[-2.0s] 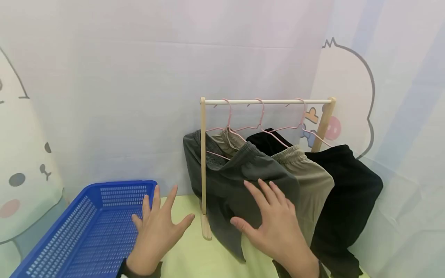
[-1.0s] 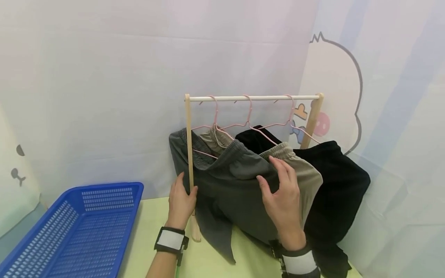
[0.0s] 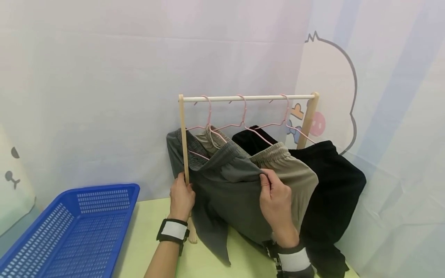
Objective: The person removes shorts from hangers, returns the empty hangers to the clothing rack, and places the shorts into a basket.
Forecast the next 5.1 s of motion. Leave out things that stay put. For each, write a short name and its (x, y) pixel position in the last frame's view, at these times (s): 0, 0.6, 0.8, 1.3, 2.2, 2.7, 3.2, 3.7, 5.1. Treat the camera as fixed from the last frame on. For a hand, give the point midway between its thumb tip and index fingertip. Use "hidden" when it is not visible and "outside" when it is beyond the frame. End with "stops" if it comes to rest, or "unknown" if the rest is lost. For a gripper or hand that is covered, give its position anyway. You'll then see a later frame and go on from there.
dark gray shorts: (224, 188) (229, 185) (234, 188) (249, 200) (271, 218) (261, 227) (221, 243) (200, 254) (186, 261)
pink wire hanger: (209, 135) (215, 130) (223, 127) (245, 134) (270, 145) (261, 152) (216, 161) (185, 175) (190, 186)
left hand: (190, 178) (191, 178) (192, 178) (191, 177) (192, 178) (161, 160) (146, 178) (129, 196) (140, 199)
right hand: (262, 172) (273, 169) (286, 168) (323, 171) (360, 183) (350, 182) (306, 177) (270, 181) (233, 186)

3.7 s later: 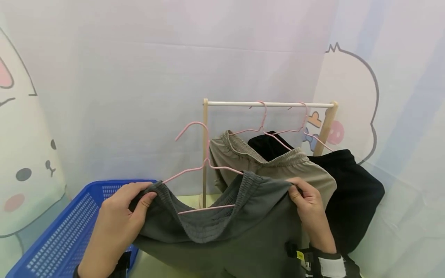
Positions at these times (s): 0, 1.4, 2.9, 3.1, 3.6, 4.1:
dark gray shorts: (219, 247) (205, 253) (207, 254) (206, 253) (207, 253) (203, 249)
pink wire hanger: (207, 173) (210, 184) (202, 184) (203, 184) (201, 184) (194, 183)
left hand: (158, 188) (165, 192) (185, 186) (188, 185) (186, 184) (179, 183)
right hand: (287, 185) (251, 187) (251, 191) (251, 192) (260, 192) (278, 194)

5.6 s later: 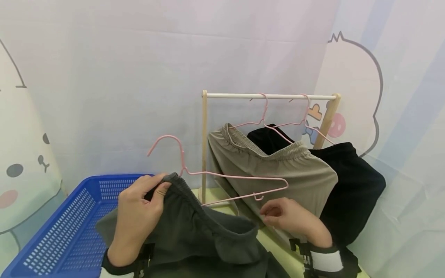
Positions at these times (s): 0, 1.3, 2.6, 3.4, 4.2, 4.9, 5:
dark gray shorts: (191, 243) (199, 244) (198, 247) (198, 248) (218, 255) (218, 267) (221, 265)
pink wire hanger: (186, 176) (207, 181) (270, 176) (296, 173) (303, 167) (299, 166) (299, 166)
left hand: (174, 178) (194, 183) (184, 188) (179, 189) (222, 215) (242, 245) (240, 238)
right hand: (265, 216) (241, 185) (302, 181) (326, 184) (339, 182) (334, 182) (335, 182)

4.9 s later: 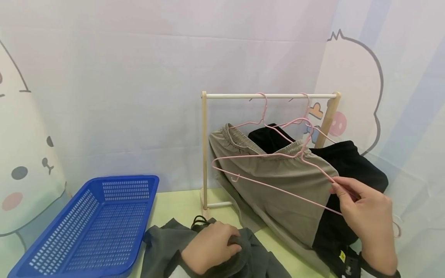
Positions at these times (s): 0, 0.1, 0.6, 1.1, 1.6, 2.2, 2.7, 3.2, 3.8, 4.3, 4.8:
dark gray shorts: (219, 266) (222, 264) (214, 252) stops
pink wire hanger: (300, 165) (300, 165) (279, 160) (260, 124) (240, 118) (238, 118) (234, 128) (231, 133) (229, 133) stops
left hand: (243, 245) (241, 238) (205, 206) (191, 202) (193, 155) (212, 140) (212, 140) (212, 140) (211, 140) (207, 140) (209, 132)
right hand: (334, 180) (335, 181) (322, 171) (294, 132) (274, 126) (273, 126) (266, 136) (262, 144) (263, 147) (285, 150) (316, 145)

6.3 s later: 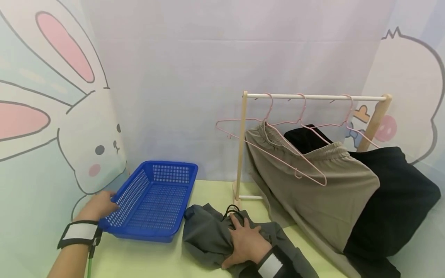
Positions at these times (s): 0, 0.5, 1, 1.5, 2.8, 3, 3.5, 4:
dark gray shorts: (233, 242) (232, 240) (234, 234) (235, 214) (146, 202) (141, 208) (142, 207) (146, 206)
right hand: (225, 245) (230, 240) (241, 225) (248, 192) (158, 181) (148, 197) (149, 194) (178, 183)

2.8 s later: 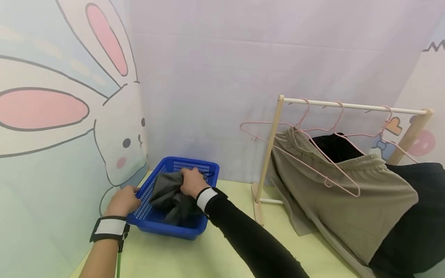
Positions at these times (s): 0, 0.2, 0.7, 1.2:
right hand: (183, 178) (173, 193) (177, 191) (207, 182)

